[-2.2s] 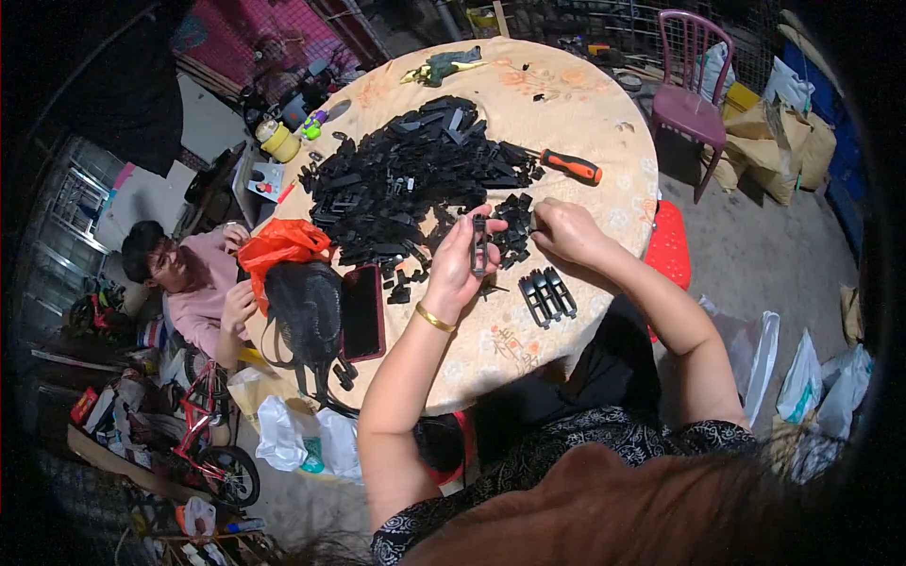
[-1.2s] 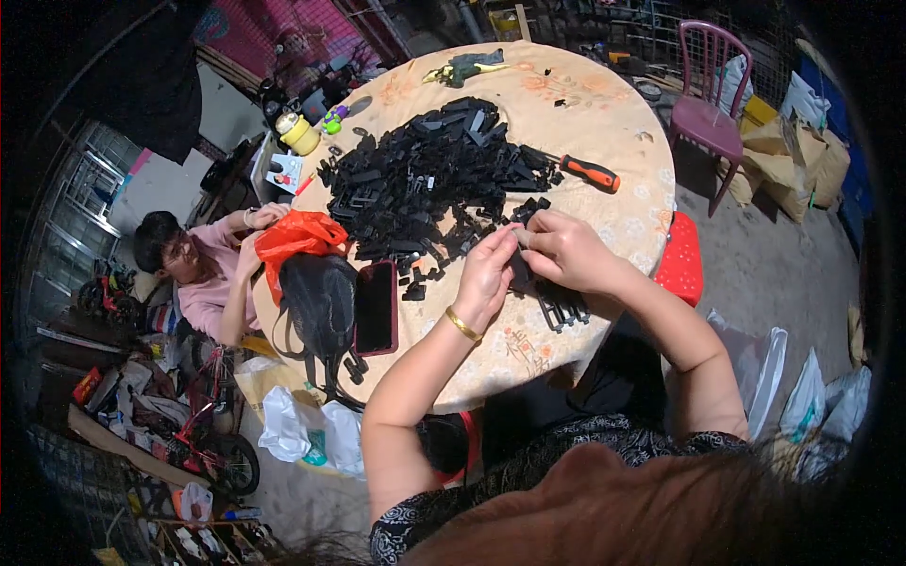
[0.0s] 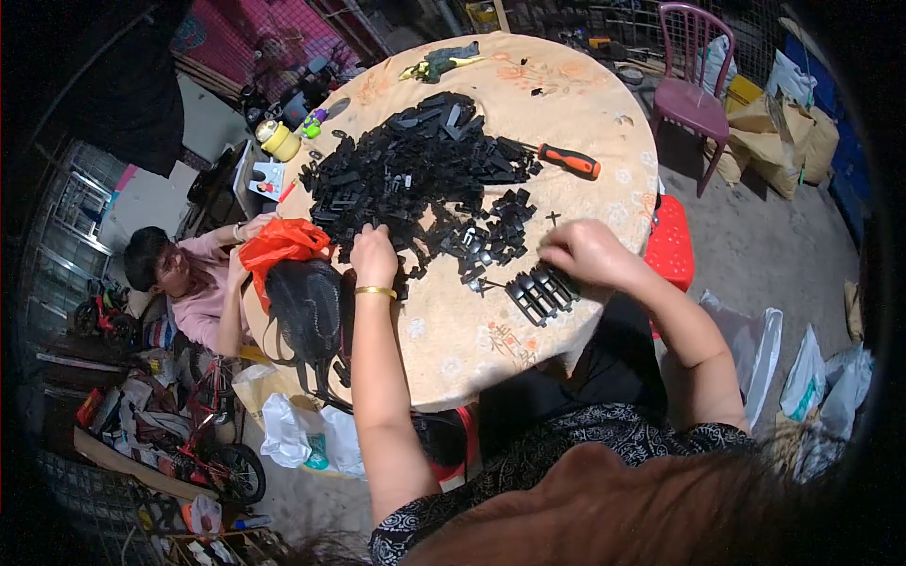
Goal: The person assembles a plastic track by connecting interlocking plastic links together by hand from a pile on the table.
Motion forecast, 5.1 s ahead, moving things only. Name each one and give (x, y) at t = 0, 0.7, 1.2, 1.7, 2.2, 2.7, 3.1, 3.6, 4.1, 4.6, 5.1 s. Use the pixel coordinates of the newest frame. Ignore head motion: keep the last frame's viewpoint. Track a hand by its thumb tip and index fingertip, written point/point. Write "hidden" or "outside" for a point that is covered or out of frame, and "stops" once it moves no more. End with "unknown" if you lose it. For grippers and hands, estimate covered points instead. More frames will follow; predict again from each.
black plastic link: hidden (456, 223) (494, 238) (500, 232) (565, 266) (566, 276) stops
black plastic link: hidden hidden hidden hidden hidden (403, 208) (445, 224) (487, 236) (487, 243) (581, 223) (573, 261)
left hand: (381, 241)/(385, 237) (461, 217)/(459, 212) (489, 224)/(494, 207) (499, 226)/(507, 212) (360, 244)/(363, 245) (404, 216)/(401, 210) (435, 206)/(457, 204) (474, 219)/(492, 210) (480, 221)/(494, 204) (421, 217)/(423, 203) (400, 215)/(400, 206)
right hand: (547, 255)/(552, 249) (509, 208)/(502, 199) (508, 222)/(499, 209) (511, 250)/(504, 223) (571, 266)/(566, 248) (524, 193)/(524, 189) (529, 191)/(524, 189) (503, 211)/(500, 202) (500, 233)/(487, 213) (585, 232)/(581, 210) (562, 240)/(565, 235)

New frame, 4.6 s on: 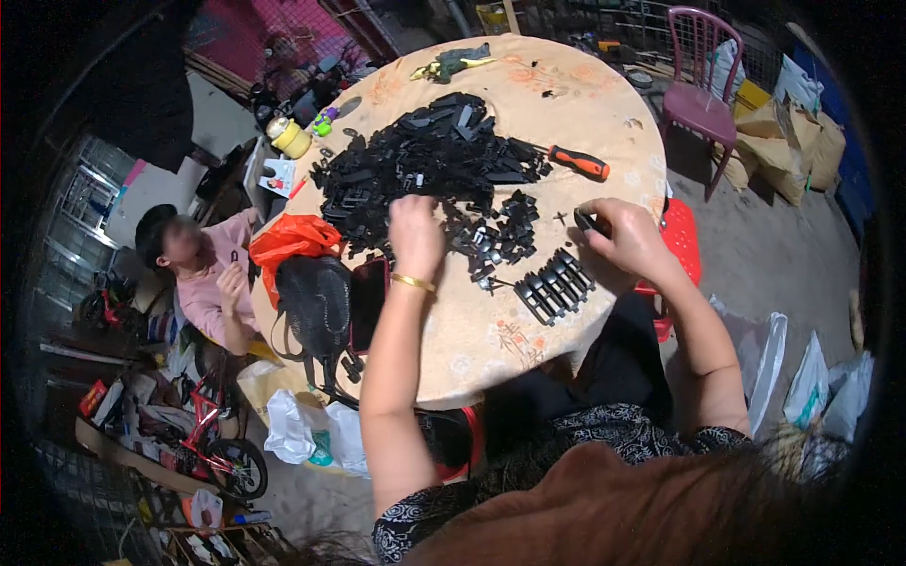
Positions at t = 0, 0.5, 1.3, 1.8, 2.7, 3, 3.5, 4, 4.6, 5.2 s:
black plastic link: (589, 224) (581, 261) (579, 269) stops
black plastic link: hidden hidden (475, 232) (495, 235) (512, 236) (596, 223) (585, 253) (585, 260) stops
black plastic link: hidden hidden hidden hidden hidden hidden hidden (457, 220) (493, 233) (498, 236)
left hand: (430, 217)/(432, 203) (409, 215)/(409, 206) (476, 215)/(480, 205) (484, 228)/(484, 204) (499, 221)/(509, 205) (499, 197)/(499, 186) (477, 194)/(474, 185) (442, 202)/(461, 194) (476, 218)/(490, 209) (479, 221)/(493, 212)
right hand: (593, 234)/(588, 212) (569, 241)/(572, 236) (512, 196)/(504, 184) (505, 226)/(499, 213) (521, 252)/(516, 226) (599, 233)/(595, 212) (575, 230)/(572, 225) (514, 200)/(514, 200) (514, 197)/(508, 187) (526, 205)/(520, 201)

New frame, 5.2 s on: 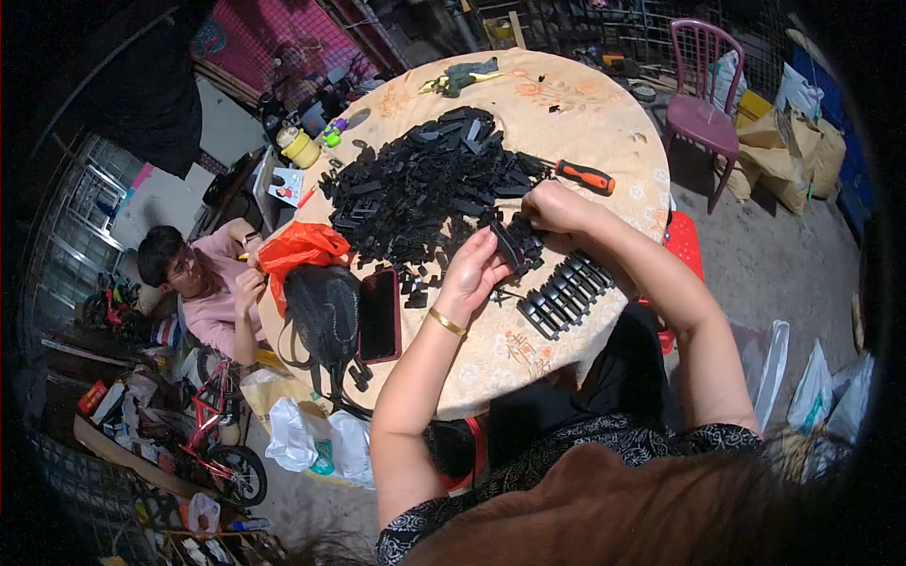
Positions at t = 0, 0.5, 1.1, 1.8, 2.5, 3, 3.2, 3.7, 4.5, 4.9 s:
black plastic link: (507, 248) (510, 247) (505, 248) (598, 262) stops
black plastic link: hidden hidden hidden hidden (451, 200) (450, 209) (454, 207) (483, 218) (488, 231) (499, 239)
left hand: (489, 233)/(503, 224) (492, 232)/(504, 222) (491, 234)/(502, 222) (463, 201)/(465, 194) (460, 204)/(456, 198) (447, 213)/(453, 207) (451, 210)/(454, 202) (469, 217)/(467, 203) (474, 212)/(492, 208) (486, 220)/(506, 218)
right hand: (535, 218)/(529, 214) (513, 225)/(510, 219) (512, 250)/(503, 232) (601, 260)/(599, 251) (544, 224)/(539, 221) (537, 221)/(533, 214) (517, 216)/(496, 201) (505, 217)/(490, 204) (514, 205)/(508, 196) (516, 217)/(514, 208)

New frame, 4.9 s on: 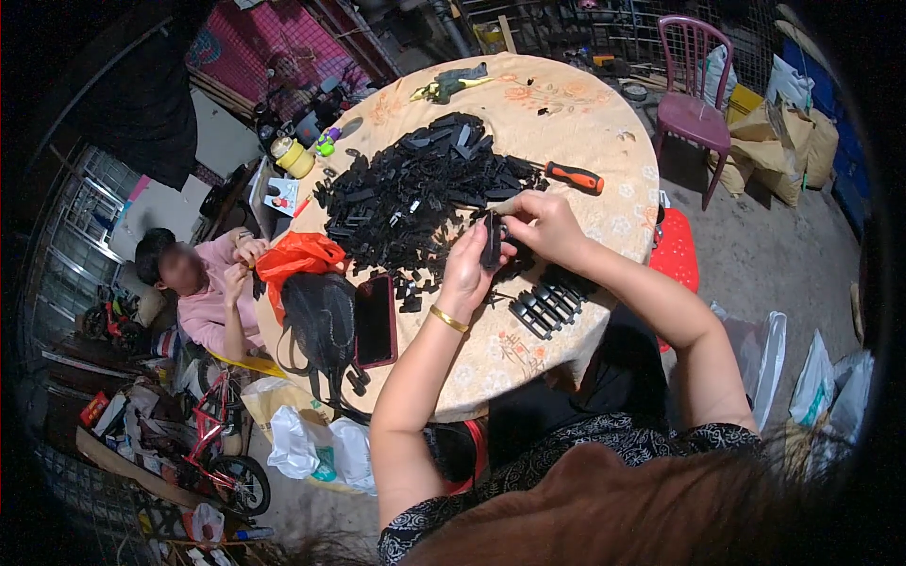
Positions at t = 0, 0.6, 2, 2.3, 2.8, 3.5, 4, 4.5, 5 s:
black plastic link: (491, 242) (500, 250) (592, 264) stops
black plastic link: hidden hidden hidden (503, 188) (476, 236) (501, 252) (513, 260) (518, 267) (519, 267)
left hand: (478, 223)/(498, 220) (486, 229)/(493, 214) (507, 196)/(509, 190) (506, 199)/(500, 184) (465, 221)/(479, 218) (499, 257)/(510, 242) (500, 248)/(516, 237) (506, 252)/(522, 240) (509, 252)/(521, 240)
right hand: (507, 219)/(504, 210) (504, 241)/(501, 227) (542, 225)/(542, 218) (544, 222)/(546, 212) (529, 215)/(516, 204) (528, 230)/(511, 222) (521, 232)/(513, 218) (526, 239)/(519, 229) (524, 250)/(523, 240)

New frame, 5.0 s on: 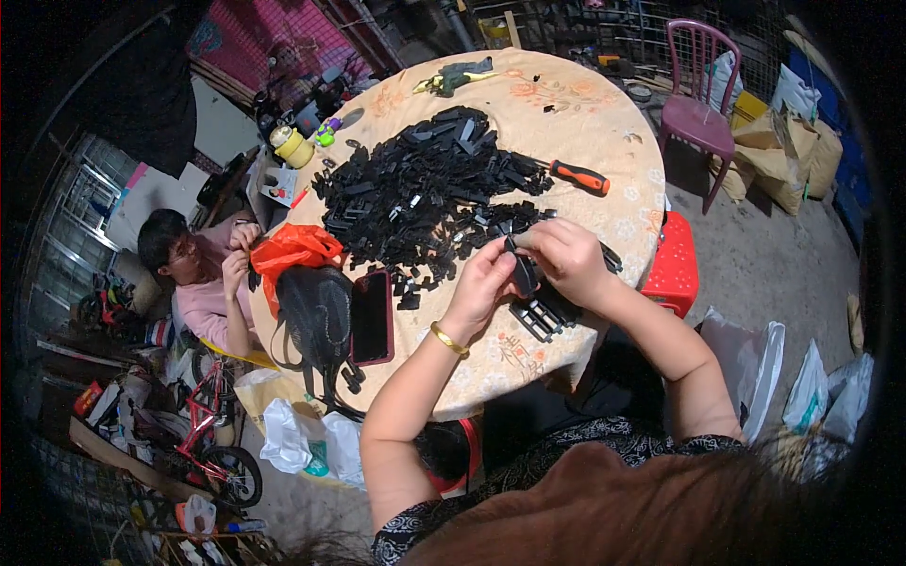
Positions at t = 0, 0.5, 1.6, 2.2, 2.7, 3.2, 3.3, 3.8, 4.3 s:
black plastic link: (521, 267) (512, 255) (601, 257) stops
black plastic link: hidden hidden hidden (409, 229) (460, 243) (478, 256) (477, 259) (504, 235) (510, 226)
left hand: (510, 252)/(524, 240) (495, 239)/(510, 229) (424, 249)/(420, 236) (430, 225)/(418, 215) (451, 223)/(468, 217) (478, 234)/(496, 233) (478, 236)/(494, 235) (507, 249)/(506, 218) (494, 244)/(495, 231)
right hand: (527, 250)/(526, 241) (512, 270)/(505, 230) (553, 214)/(551, 210) (553, 208)/(554, 202) (497, 225)/(494, 215) (499, 239)/(493, 226) (498, 243)/(493, 232) (508, 220)/(503, 201) (521, 225)/(514, 205)

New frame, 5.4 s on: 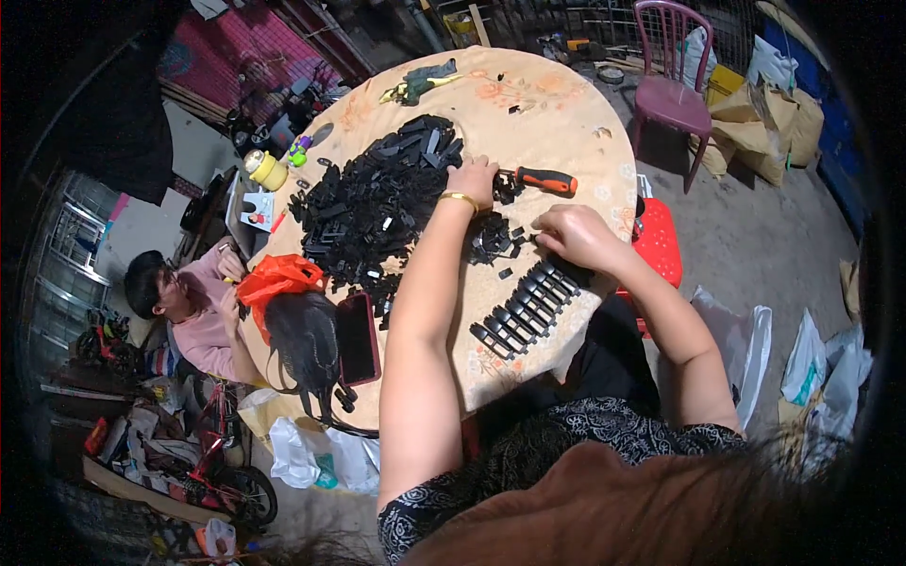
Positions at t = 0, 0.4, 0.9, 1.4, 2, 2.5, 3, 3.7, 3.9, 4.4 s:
black plastic link: hidden hidden (427, 221) (467, 273) (475, 288) (488, 293) (492, 304) (490, 310) (483, 309) (464, 351)
left hand: (486, 194)/(492, 171) (472, 203)/(485, 181) (436, 227)/(428, 210) (458, 265)/(476, 251) (469, 275)/(478, 266) (479, 281)/(495, 275) (486, 286)/(498, 276) (482, 289)/(499, 282) (477, 288)/(489, 286) (462, 337)/(464, 326)
right hand: (542, 239)/(542, 229) (513, 249)/(504, 242) (509, 226)/(508, 216) (500, 259)/(498, 254) (504, 273)/(492, 261) (503, 274)/(499, 264) (498, 292)/(497, 283) (495, 305)/(490, 283) (496, 300)/(484, 274) (520, 195)/(518, 193)

